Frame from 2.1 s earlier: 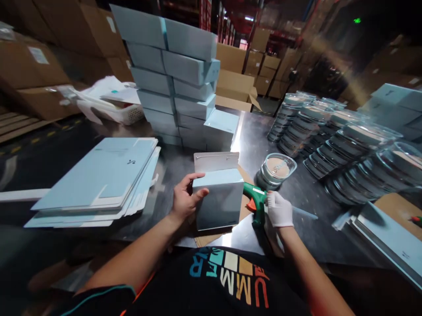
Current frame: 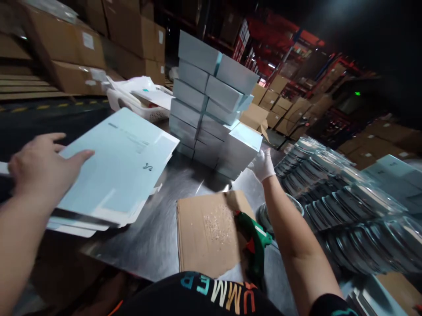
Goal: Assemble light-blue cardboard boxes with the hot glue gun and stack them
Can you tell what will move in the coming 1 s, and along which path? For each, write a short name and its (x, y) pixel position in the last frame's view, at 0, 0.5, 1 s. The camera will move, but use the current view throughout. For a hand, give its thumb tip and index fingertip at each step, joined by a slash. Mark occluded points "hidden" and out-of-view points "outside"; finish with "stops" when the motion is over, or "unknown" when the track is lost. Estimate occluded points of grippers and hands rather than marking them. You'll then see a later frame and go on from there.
light-blue cardboard box blank: (115, 164) (234, 234) (275, 256)
left hand: (115, 141)/(66, 144) (215, 231)/(209, 214) (235, 233)/(218, 182)
right hand: (269, 145)/(256, 148) (293, 236)/(260, 201) (295, 262)/(277, 213)

